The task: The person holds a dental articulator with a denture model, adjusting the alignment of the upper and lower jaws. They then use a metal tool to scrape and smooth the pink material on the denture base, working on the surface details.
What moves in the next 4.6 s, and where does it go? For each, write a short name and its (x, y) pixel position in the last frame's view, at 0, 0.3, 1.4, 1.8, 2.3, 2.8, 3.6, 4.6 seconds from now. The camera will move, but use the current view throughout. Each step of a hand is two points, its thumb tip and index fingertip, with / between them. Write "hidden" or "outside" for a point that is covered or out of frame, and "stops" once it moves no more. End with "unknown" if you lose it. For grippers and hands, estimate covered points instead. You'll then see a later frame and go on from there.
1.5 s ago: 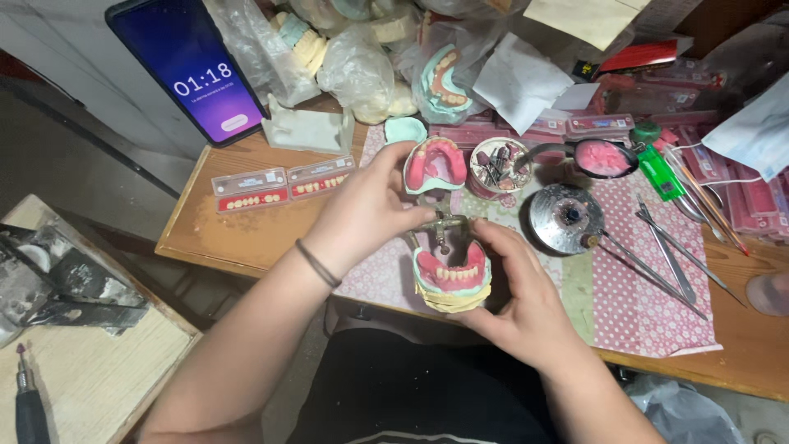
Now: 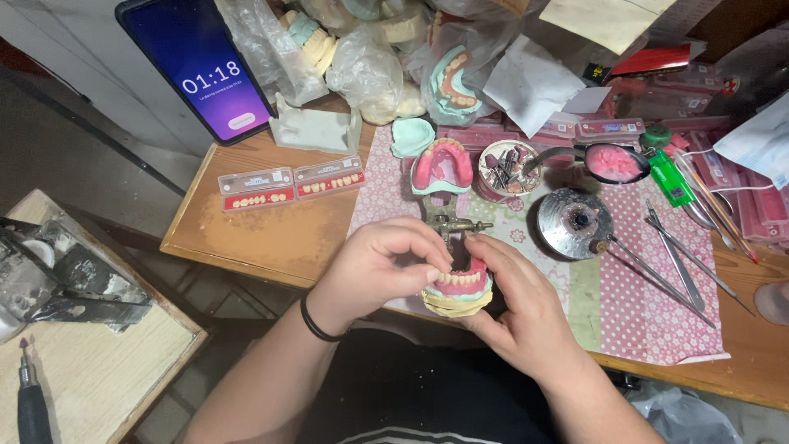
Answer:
dental articulator with denture models: (450, 234) (451, 234) (451, 234) (451, 233) (450, 234) (449, 234) (457, 254) (463, 276)
left hand: (440, 273)/(446, 271) (438, 278)/(443, 266) (442, 276)/(443, 270) (439, 276)/(443, 270) (437, 277)/(441, 270) (393, 176)/(377, 123) (438, 208)/(462, 185) (443, 293)/(462, 243)
right hand: (455, 307)/(470, 245) (457, 308)/(470, 245) (457, 309)/(470, 246) (457, 309)/(470, 246) (457, 307)/(470, 245) (451, 329)/(490, 228) (455, 319)/(526, 213) (464, 333)/(498, 233)

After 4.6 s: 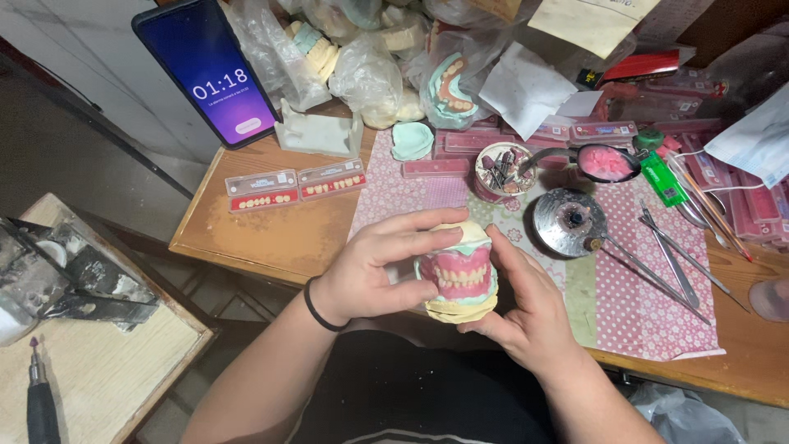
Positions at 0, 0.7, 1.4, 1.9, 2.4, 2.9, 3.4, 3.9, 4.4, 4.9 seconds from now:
dental articulator with denture models: (460, 271) (458, 276) (458, 277) (459, 272) (467, 247) (467, 251) (476, 263) (476, 265) (469, 262) (469, 262)
left hand: (440, 286)/(457, 237) (443, 289)/(458, 250) (440, 292)/(457, 250) (442, 283)/(463, 244) (465, 314)/(479, 199) (468, 306)/(481, 204) (467, 304)/(499, 228) (475, 309)/(492, 225) (468, 305)/(483, 224) (467, 313)/(483, 223)
right hand: (462, 327)/(494, 230) (461, 330)/(492, 235) (457, 329)/(490, 236) (459, 328)/(502, 252) (472, 300)/(508, 254) (474, 302)/(510, 252) (470, 321)/(493, 226) (468, 325)/(499, 226) (458, 321)/(506, 232) (454, 320)/(504, 230)

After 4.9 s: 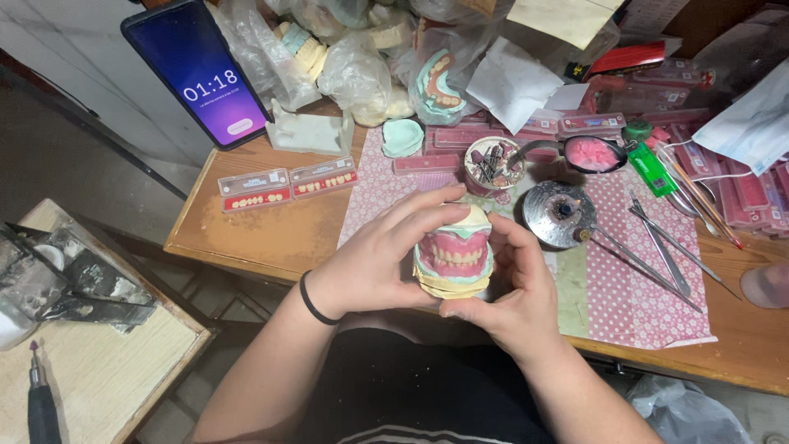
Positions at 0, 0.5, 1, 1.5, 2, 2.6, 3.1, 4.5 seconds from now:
dental articulator with denture models: (455, 253) (453, 250) (454, 251) (460, 252) (466, 255) (448, 226) (440, 217) (435, 216)
left hand: (453, 303)/(466, 213) (452, 302)/(461, 213) (453, 305)/(464, 209) (430, 241)/(462, 208) (437, 239)/(467, 211) (420, 206)/(431, 164) (408, 188)/(413, 146) (443, 292)/(440, 273)
right hand: (443, 311)/(490, 222) (445, 310)/(490, 219) (445, 309)/(492, 218) (455, 310)/(499, 221) (465, 312)/(502, 276) (448, 292)/(468, 249) (453, 292)/(459, 283) (450, 290)/(450, 287)

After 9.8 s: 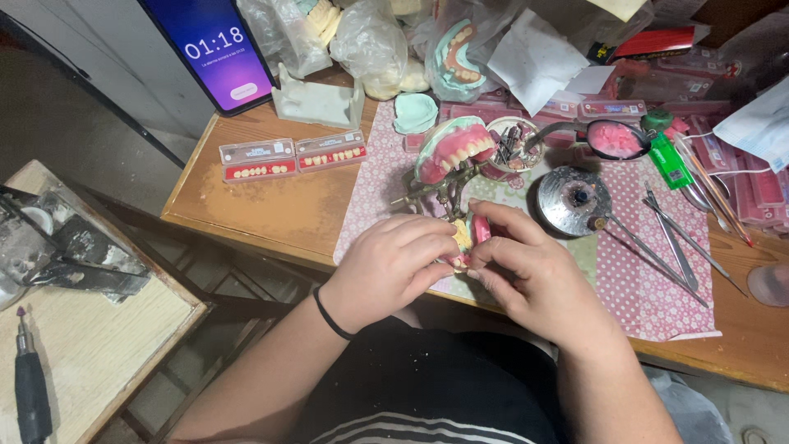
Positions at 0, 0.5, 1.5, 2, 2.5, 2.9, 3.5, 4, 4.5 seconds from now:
dental articulator with denture models: (450, 194) (452, 194) (454, 191) (456, 192) (455, 193) (456, 193) (456, 195) (464, 216) (473, 244)
left hand: (452, 266)/(460, 246) (452, 266)/(461, 249) (452, 265)/(459, 251) (458, 267)/(462, 247) (457, 266)/(461, 250) (458, 267)/(463, 250) (446, 217)/(399, 145) (484, 182)/(487, 131) (466, 215)/(495, 188)
right hand: (474, 270)/(473, 266) (474, 271)/(473, 267) (466, 271)/(466, 263) (463, 279)/(485, 207) (464, 280)/(483, 210) (464, 281)/(482, 211) (456, 282)/(483, 196) (463, 293)/(519, 182) (476, 296)/(507, 195)

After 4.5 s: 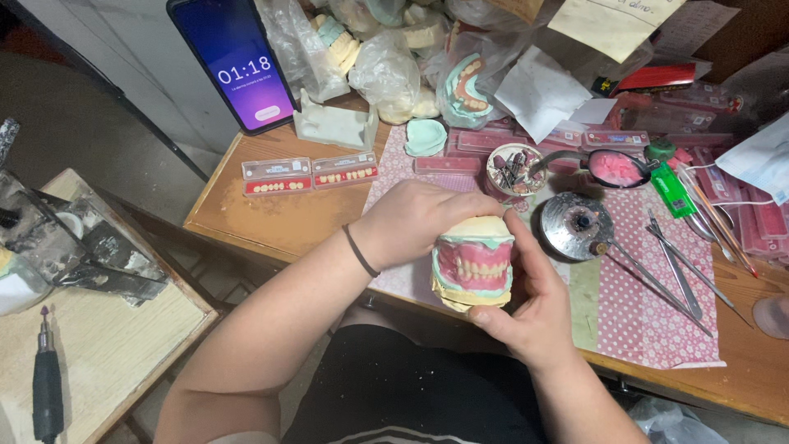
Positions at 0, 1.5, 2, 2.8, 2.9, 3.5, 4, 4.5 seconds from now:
dental articulator with denture models: (475, 261) (484, 257) (484, 258) (490, 256) (491, 255) (491, 255) (490, 251) (504, 256)
left hand: (469, 234)/(497, 209) (465, 269)/(491, 207) (472, 268)/(495, 210) (471, 247)/(501, 203) (474, 244)/(503, 204) (473, 250)/(499, 208) (485, 337)/(501, 200) (480, 286)/(523, 212)
right hand: (475, 312)/(509, 217) (487, 301)/(511, 218) (485, 300)/(512, 219) (494, 296)/(513, 218) (495, 294)/(511, 216) (490, 294)/(510, 215) (504, 288)/(515, 213) (526, 283)/(503, 223)

